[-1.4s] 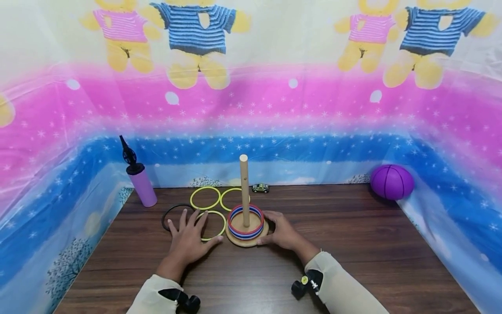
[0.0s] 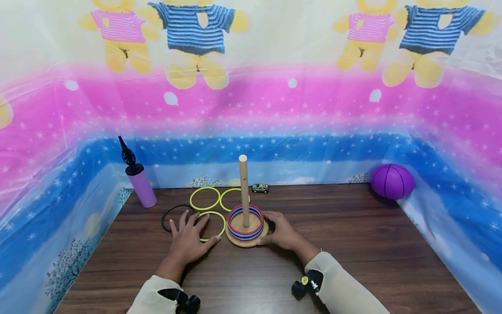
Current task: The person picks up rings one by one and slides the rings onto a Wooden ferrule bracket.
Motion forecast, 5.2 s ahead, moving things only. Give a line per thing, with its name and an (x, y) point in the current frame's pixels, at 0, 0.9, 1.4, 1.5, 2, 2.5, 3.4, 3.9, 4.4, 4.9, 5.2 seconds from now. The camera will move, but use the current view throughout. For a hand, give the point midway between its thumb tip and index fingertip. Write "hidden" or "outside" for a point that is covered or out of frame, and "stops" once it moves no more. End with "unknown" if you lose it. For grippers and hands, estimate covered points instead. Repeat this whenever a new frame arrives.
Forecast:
yellow ring: (209, 226) (206, 220) (206, 216) (206, 214) (205, 197) (206, 173) (230, 157) (241, 172) (243, 193) (247, 211) (246, 214)
left hand: (211, 222) (208, 217) (207, 212) (207, 211) (206, 196) (208, 172) (231, 155) (238, 171) (239, 190) (242, 207) (242, 210)

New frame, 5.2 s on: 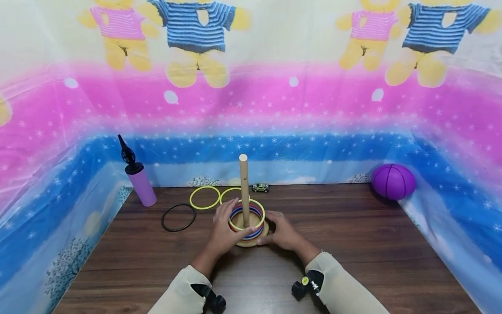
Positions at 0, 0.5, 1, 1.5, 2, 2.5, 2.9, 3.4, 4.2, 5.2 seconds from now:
left hand: (242, 210) (242, 212) (242, 213) (242, 213) (241, 210) (221, 202) (209, 194) (207, 191) (206, 194) (204, 194)

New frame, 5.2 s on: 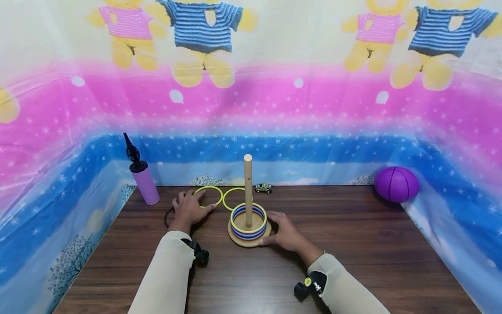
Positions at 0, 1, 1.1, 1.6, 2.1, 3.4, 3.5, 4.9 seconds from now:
yellow ring: (208, 196) (206, 184) (206, 182) (210, 175) (213, 162) (239, 163) (241, 166) (247, 203)
left hand: (207, 194) (204, 181) (204, 180) (208, 173) (211, 162) (234, 164) (235, 166) (242, 203)

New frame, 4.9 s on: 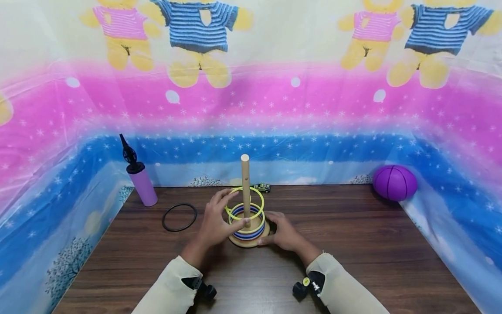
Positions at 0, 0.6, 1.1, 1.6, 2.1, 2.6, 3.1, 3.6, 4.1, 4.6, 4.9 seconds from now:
yellow ring: (245, 203) (246, 211) (246, 214) stops
left hand: (240, 203) (241, 211) (242, 214) (242, 214) (242, 214) (242, 214) (242, 214) (242, 215) (241, 214) stops

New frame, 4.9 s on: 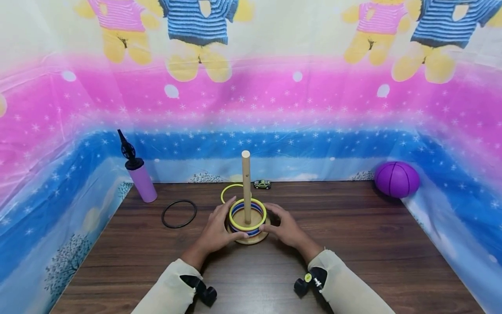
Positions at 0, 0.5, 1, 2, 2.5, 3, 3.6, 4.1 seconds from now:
left hand: (238, 212) (238, 212) (238, 212) (217, 204) (214, 197) (218, 194) (220, 193) (225, 194)

